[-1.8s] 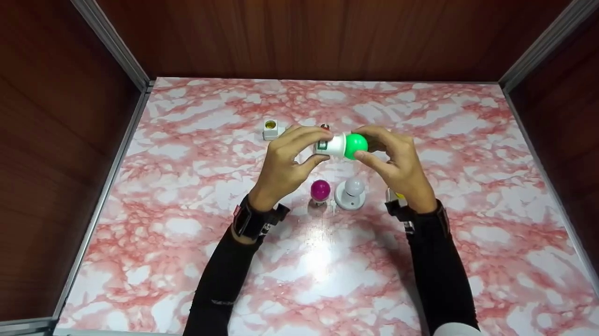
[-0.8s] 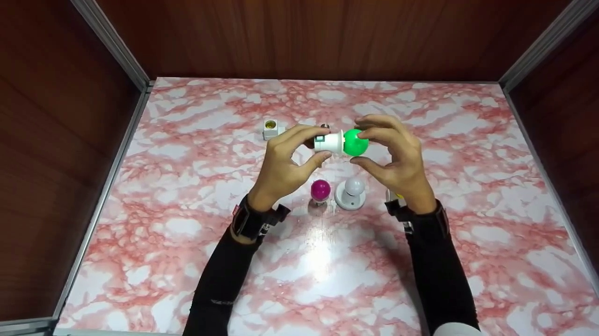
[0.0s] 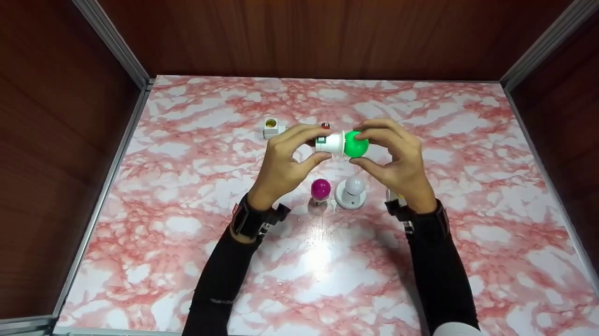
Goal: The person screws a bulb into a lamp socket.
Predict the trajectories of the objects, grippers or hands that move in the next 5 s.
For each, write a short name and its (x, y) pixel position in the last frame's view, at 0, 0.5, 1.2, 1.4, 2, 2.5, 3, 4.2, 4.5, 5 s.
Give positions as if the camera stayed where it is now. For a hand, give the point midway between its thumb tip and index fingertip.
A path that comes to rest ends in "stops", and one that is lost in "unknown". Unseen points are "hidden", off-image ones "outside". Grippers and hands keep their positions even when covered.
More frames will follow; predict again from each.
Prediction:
green light bulb: (356, 144) (354, 144) (355, 147) (356, 147) (356, 140) (355, 139) (353, 138) (316, 153) (306, 164) (294, 182)
round white lamp socket: (329, 143) (329, 143) (332, 145) (332, 145) (330, 140) (328, 142) (326, 141) (298, 158) (292, 169) (283, 186)
left hand: (336, 140) (335, 141) (338, 144) (338, 144) (335, 138) (334, 139) (333, 139) (305, 156) (300, 168) (293, 184)
right hand: (358, 145) (357, 142) (357, 142) (357, 141) (361, 138) (362, 138) (361, 136) (326, 150) (314, 160) (306, 173)

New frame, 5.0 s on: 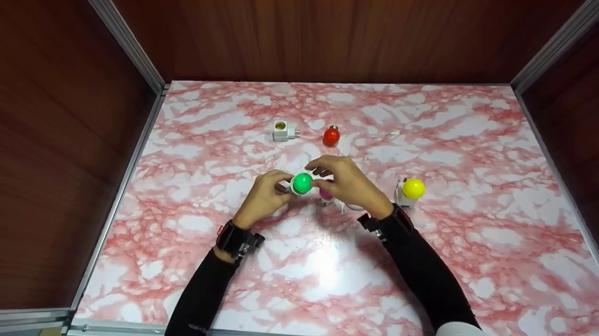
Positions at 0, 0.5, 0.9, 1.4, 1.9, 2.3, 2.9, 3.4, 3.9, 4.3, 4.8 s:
green light bulb: (302, 183) (301, 192) (297, 194) stops
round white lamp socket: (292, 187) (292, 195) (292, 201) (296, 205) stops
red light bulb: (331, 136) (331, 136) (331, 136) (331, 136) (331, 136) (327, 136) (328, 136) (329, 133) (346, 123) (361, 127) (355, 128)
square white plug-in socket with red switch: (283, 131) (283, 131) (283, 131) (283, 131) (283, 131) (282, 130) (283, 130) (283, 132) (288, 119) (298, 126) (308, 135)
left hand: (302, 185) (304, 195) (302, 199) (291, 185) (284, 147) (280, 128) (283, 129) (286, 130) (293, 117) (306, 122) (314, 130)
right hand: (314, 173) (337, 157) (350, 150) (349, 141) (342, 132) (335, 131) (332, 136) (333, 132) (351, 117) (368, 120) (370, 128)

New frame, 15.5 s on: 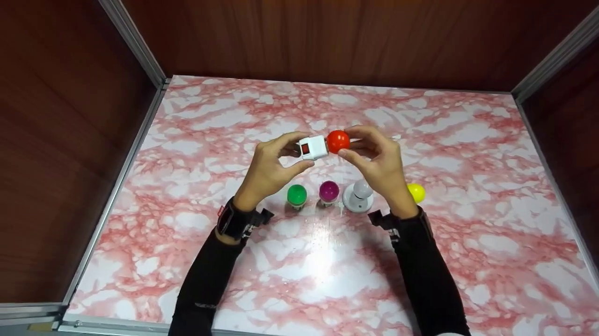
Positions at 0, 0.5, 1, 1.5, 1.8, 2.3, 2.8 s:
red light bulb: (338, 142) (310, 152) (289, 168) (275, 184) (270, 190) stops
square white plug-in socket with red switch: (314, 147) (291, 163) (278, 180) (269, 195) (269, 200) stops
left hand: (316, 146) (295, 160) (283, 173) (278, 188) (275, 194) stops
right hand: (347, 139) (318, 148) (294, 163) (280, 180) (276, 186) stops

